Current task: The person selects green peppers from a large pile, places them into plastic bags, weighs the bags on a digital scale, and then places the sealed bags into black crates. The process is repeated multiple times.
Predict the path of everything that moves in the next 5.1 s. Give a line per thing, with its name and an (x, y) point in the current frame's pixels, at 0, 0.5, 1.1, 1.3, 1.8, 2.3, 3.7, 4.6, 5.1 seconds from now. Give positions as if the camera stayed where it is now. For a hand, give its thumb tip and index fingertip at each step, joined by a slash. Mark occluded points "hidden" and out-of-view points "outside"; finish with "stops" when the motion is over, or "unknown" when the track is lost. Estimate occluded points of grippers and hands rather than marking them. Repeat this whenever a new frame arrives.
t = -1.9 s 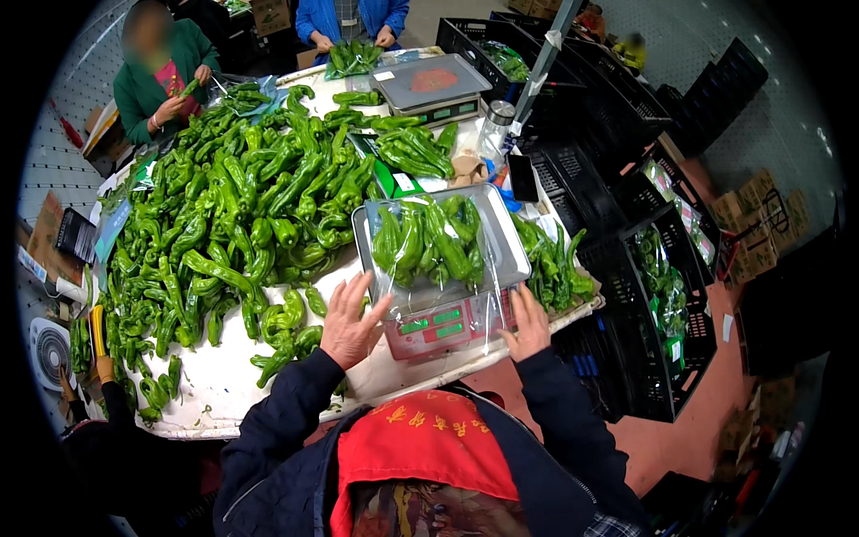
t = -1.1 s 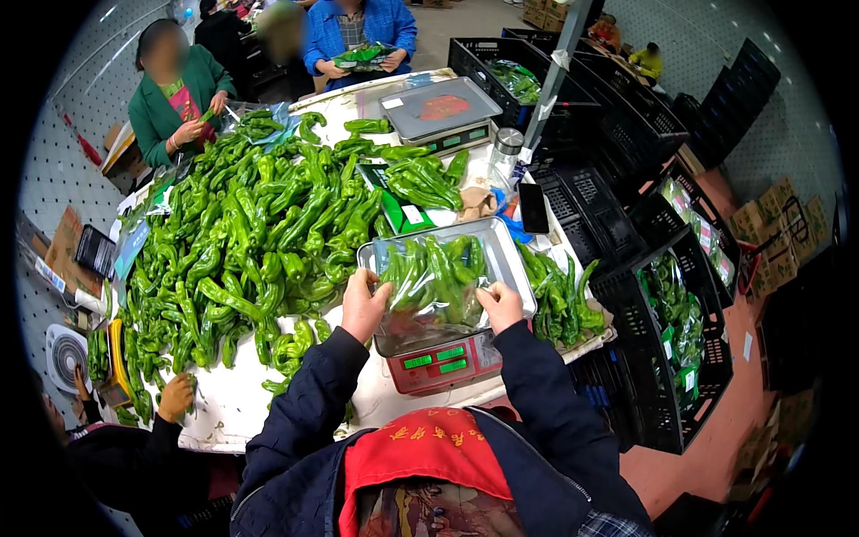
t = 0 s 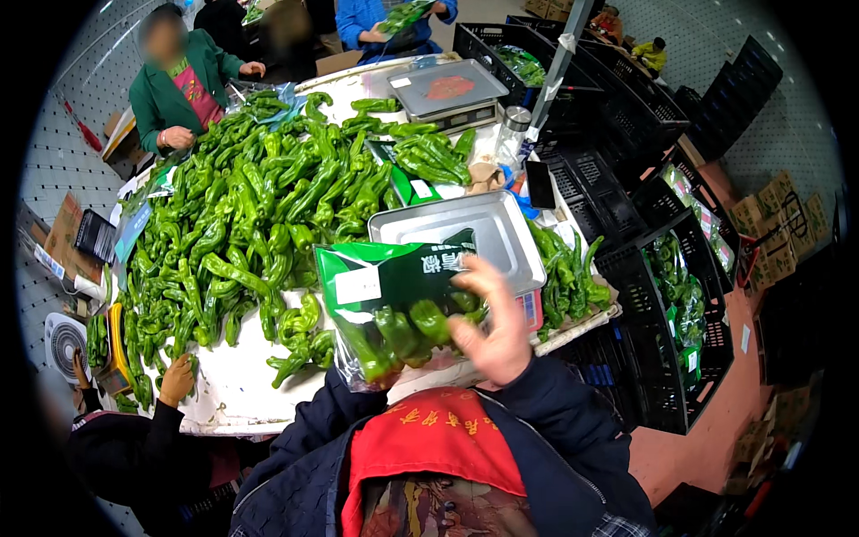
clear bag of green peppers with green label: (399, 306) (440, 315) (609, 318) (692, 314) (657, 283) hidden hidden hidden hidden
clear bag of green peppers with green label: (404, 16) (404, 16) (404, 16) (404, 16) (404, 16) (404, 16) (375, 156) (363, 132) (385, 152)
left hand: (372, 301)/(429, 299) (399, 316)/(437, 308) (524, 307)/(537, 315) (536, 313)/(547, 328) (512, 315)/(523, 327) (446, 334)/(464, 340) (339, 346)/(352, 345) (327, 353)/(341, 351) (325, 350)/(338, 347)
right hand: (453, 323)/(463, 280) (499, 333)/(480, 318) (618, 369)/(611, 344) (682, 362)/(687, 346) (656, 315)/(670, 313) (601, 274)/(596, 267) (418, 163)/(412, 175) (384, 154)/(406, 134) (410, 168)/(421, 154)

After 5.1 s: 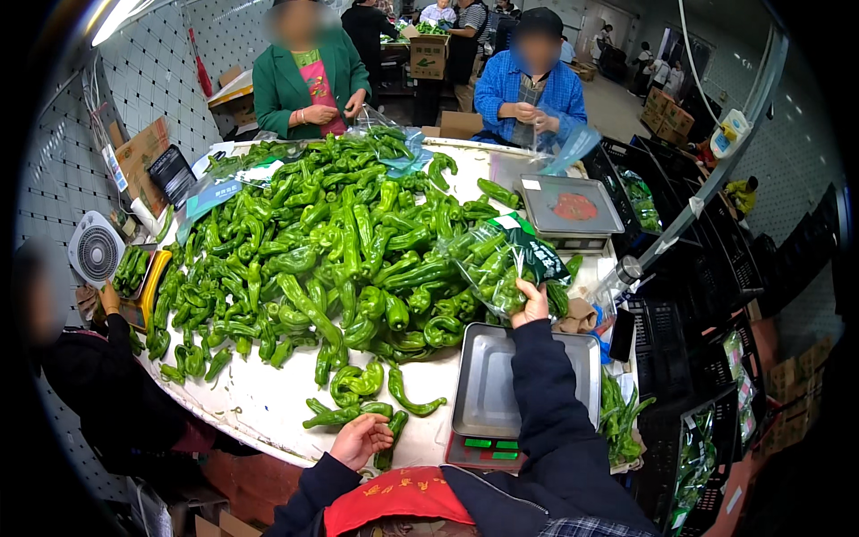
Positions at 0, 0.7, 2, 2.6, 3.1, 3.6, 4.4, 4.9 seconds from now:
clear bag of green peppers with green label: (505, 264) (445, 417) (524, 431) (702, 491) (677, 507) stops
black plastic crate of bagged peppers: (694, 463) (694, 463) (694, 463) (694, 463) (694, 463) (694, 463) (678, 481) (691, 487)
left hand: (371, 419)/(384, 420) (400, 413)/(414, 395) (460, 400)/(492, 391) (568, 449)/(578, 457) (568, 478)/(571, 487) (622, 505)/(621, 508) (683, 379)/(683, 368) (711, 389)/(705, 388)
right hand: (517, 282)/(530, 270) (511, 391)/(501, 378) (540, 468)/(539, 439) (686, 532)/(691, 516) (656, 521)/(658, 517) (642, 519)/(656, 517) outside outside

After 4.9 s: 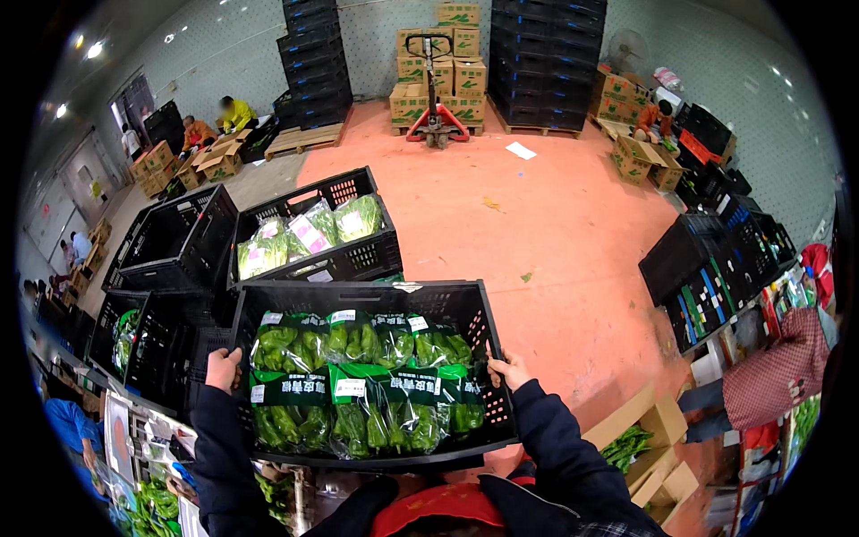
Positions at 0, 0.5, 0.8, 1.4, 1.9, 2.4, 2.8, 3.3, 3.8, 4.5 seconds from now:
clear bag of green peppers with green label: (290, 408) (443, 395) (547, 365) (545, 276) (485, 181) (404, 148) (347, 140) (304, 137) (275, 129) (248, 133)
clear bag of green peppers with green label: (393, 409) (547, 373) (622, 355) (616, 286) (549, 189) (447, 133) (386, 123) (332, 119) (301, 113) (270, 117)
black plastic crate of bagged peppers: (365, 376) (494, 344) (579, 340) (585, 272) (523, 184) (427, 141) (369, 133) (319, 129) (292, 122) (261, 126)
left hand: (239, 350)/(238, 357) (365, 342)/(362, 351) (493, 324)/(484, 330) (516, 245)/(512, 258) (462, 171)/(459, 183) (375, 157)/(375, 165) (325, 151)/(326, 159) (284, 151)/(285, 156) (262, 140)/(262, 145) (235, 144)/(236, 148)
right hand: (490, 360)/(488, 356) (609, 324)/(598, 320) (678, 319)/(669, 314) (684, 265)/(683, 271) (611, 171)/(611, 174) (485, 112)/(486, 114) (423, 103)/(424, 105) (359, 101)/(359, 104) (328, 96)/(329, 98) (290, 103)/(292, 105)

